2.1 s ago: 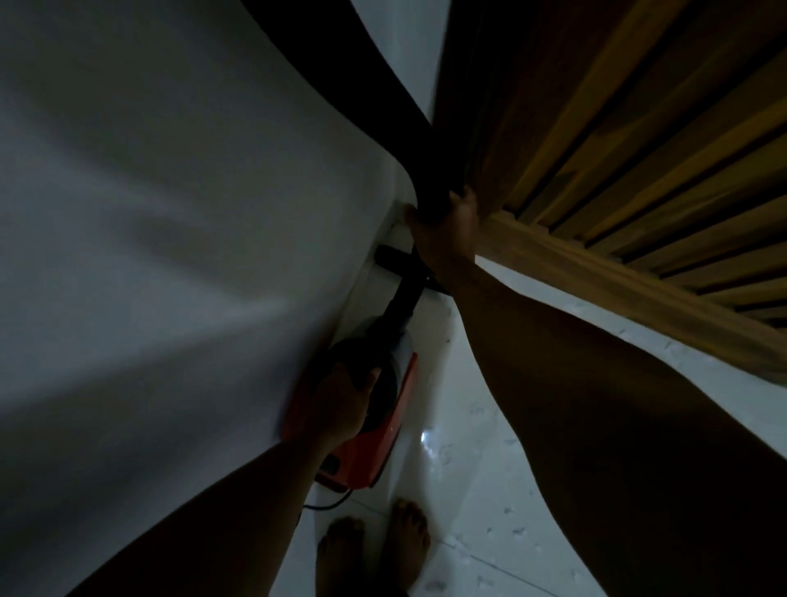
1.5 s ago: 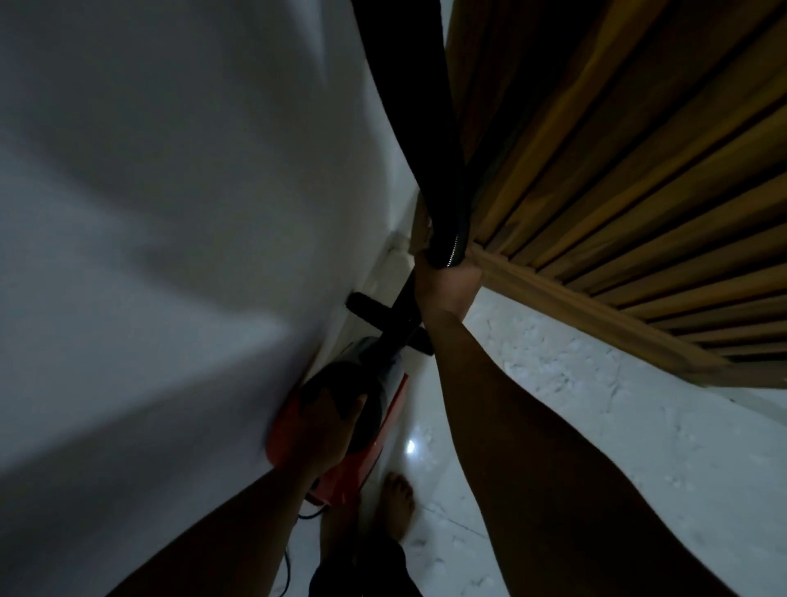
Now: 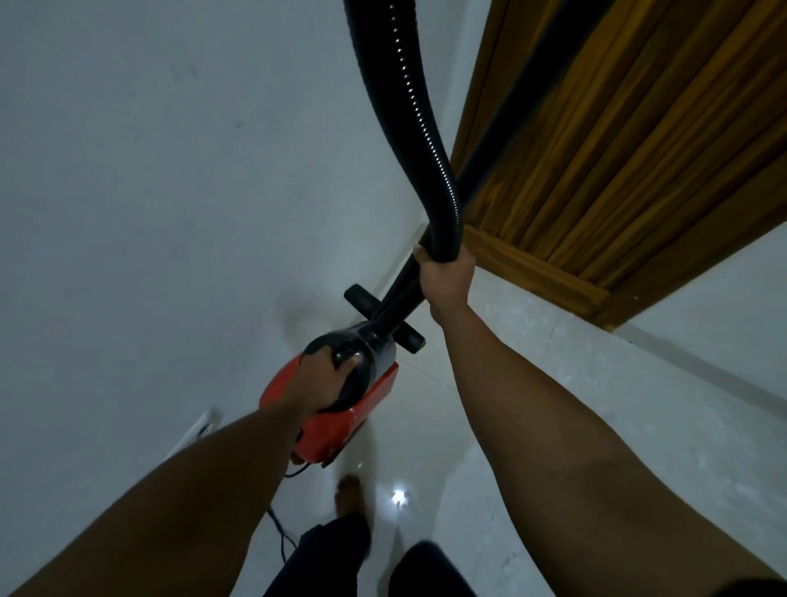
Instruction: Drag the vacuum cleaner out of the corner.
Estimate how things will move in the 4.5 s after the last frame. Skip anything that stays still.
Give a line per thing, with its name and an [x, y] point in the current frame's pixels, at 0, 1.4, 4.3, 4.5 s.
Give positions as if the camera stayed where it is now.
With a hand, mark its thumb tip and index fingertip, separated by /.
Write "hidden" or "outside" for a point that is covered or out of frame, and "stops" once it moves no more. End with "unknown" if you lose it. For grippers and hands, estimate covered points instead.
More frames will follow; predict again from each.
red and black vacuum cleaner body: [332, 391] outside hidden outside
black vacuum wand with hose and floor nozzle: [440, 246] outside outside outside
left hand: [357, 352]/[347, 362] outside unknown
right hand: [413, 252]/[428, 239] outside outside outside

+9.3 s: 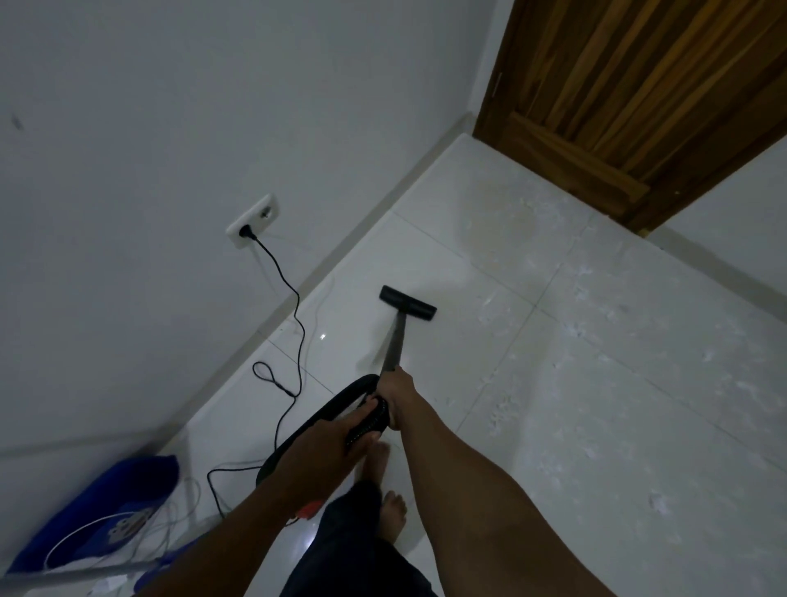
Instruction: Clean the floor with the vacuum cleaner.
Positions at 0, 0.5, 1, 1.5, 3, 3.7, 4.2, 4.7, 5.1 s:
black vacuum wand with hose and floor nozzle: [395, 347] [408, 273] [416, 238] [441, 211] [496, 105] [475, 106] [472, 136] [467, 210] [458, 295]
left hand: [372, 429]/[373, 390] [370, 334]/[375, 311] [385, 292]/[388, 269] [413, 251]/[413, 232] [474, 139]/[470, 131] [457, 147]/[452, 137] [440, 199]/[440, 181] [423, 296]/[427, 271] [425, 394]/[427, 362]
right hand: [383, 391]/[380, 378] [392, 312]/[389, 308] [393, 278]/[402, 276] [421, 254]/[427, 256] [477, 135]/[487, 138] [458, 137]/[471, 139] [451, 174]/[467, 173] [436, 257]/[458, 251] [435, 338]/[454, 326]

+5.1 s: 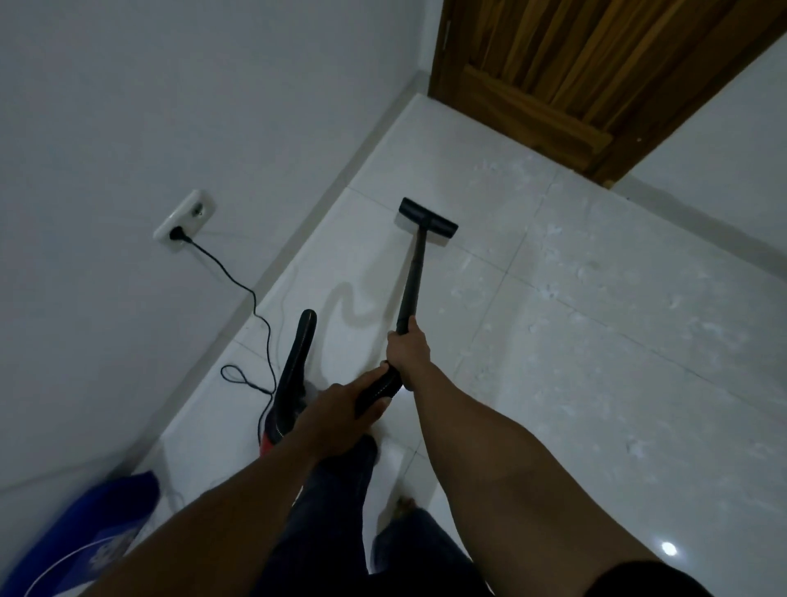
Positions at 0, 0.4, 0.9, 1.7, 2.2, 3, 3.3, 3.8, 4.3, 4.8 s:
black vacuum wand with hose and floor nozzle: [412, 283] [420, 409] [401, 589] outside [434, 569] [480, 456] [485, 403] [470, 298] [466, 241] [496, 176]
left hand: [384, 397]/[384, 360] [402, 558]/[398, 498] outside outside outside outside/[472, 545] [476, 524]/[476, 481] [457, 386]/[458, 359] [444, 311]/[447, 288] [486, 231]/[485, 216]
right hand: [393, 332]/[414, 315] [399, 453]/[420, 423] outside/[395, 574] outside outside/[423, 566] [462, 496]/[470, 469] [466, 449]/[474, 426] [449, 342]/[467, 327] [448, 288]/[463, 273] [479, 221]/[491, 212]

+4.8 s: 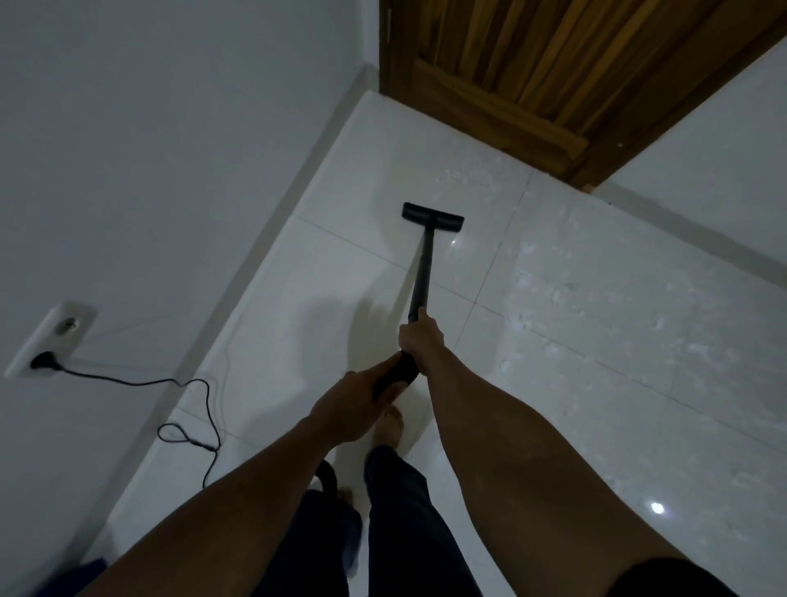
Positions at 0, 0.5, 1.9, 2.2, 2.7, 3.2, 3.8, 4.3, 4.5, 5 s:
black vacuum wand with hose and floor nozzle: [422, 278] [428, 207] [426, 115] [426, 107] [431, 113] [445, 155] [447, 299] [407, 486] [403, 575] outside
left hand: [401, 377]/[404, 345] [406, 291]/[410, 265] [387, 181]/[391, 170] [386, 175]/[388, 161] [398, 178]/[398, 165] [403, 250]/[409, 223] [402, 424]/[401, 394] outside/[363, 592] outside outside
right hand: [407, 328]/[425, 305] [413, 259]/[432, 241] [404, 163]/[426, 157] [405, 153]/[427, 147] [411, 158]/[432, 149] [421, 214]/[441, 197] [422, 356]/[443, 328] [383, 536]/[411, 492] outside/[407, 563] outside

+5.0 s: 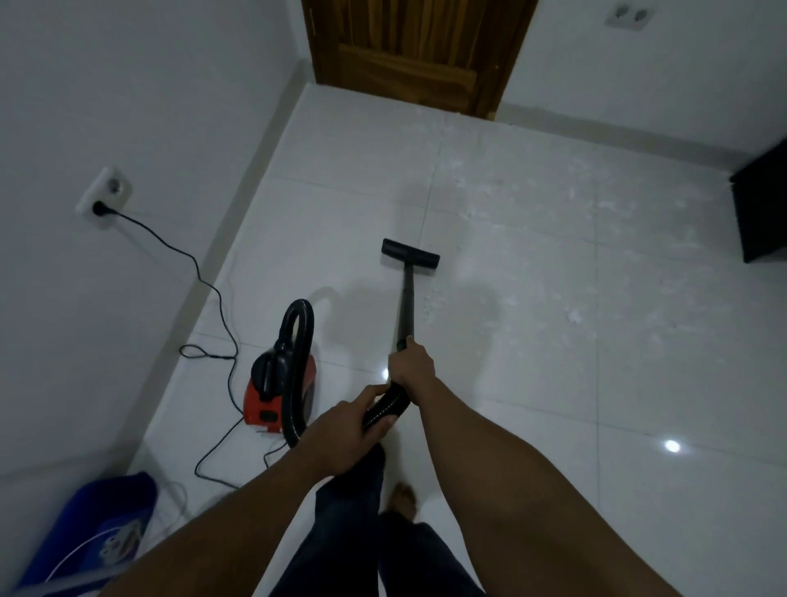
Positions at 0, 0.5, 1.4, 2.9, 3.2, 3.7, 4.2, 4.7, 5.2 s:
black vacuum wand with hose and floor nozzle: [406, 310] [384, 434] [353, 529] [446, 322] [428, 260] [414, 188] [422, 109] [419, 67] [411, 41]
left hand: [394, 418]/[389, 386] [345, 591]/[351, 540] outside [454, 425]/[450, 391] [429, 342]/[428, 317] [411, 248]/[412, 230] [426, 152]/[422, 141] [408, 105]/[407, 98] [396, 74]/[396, 69]
right hand: [397, 361]/[412, 335] [369, 489]/[391, 451] [333, 576]/[364, 536] [438, 373]/[448, 347] [424, 310]/[433, 291] [409, 235]/[419, 222] [419, 154]/[427, 148] [412, 105]/[423, 103] [403, 78]/[415, 77]

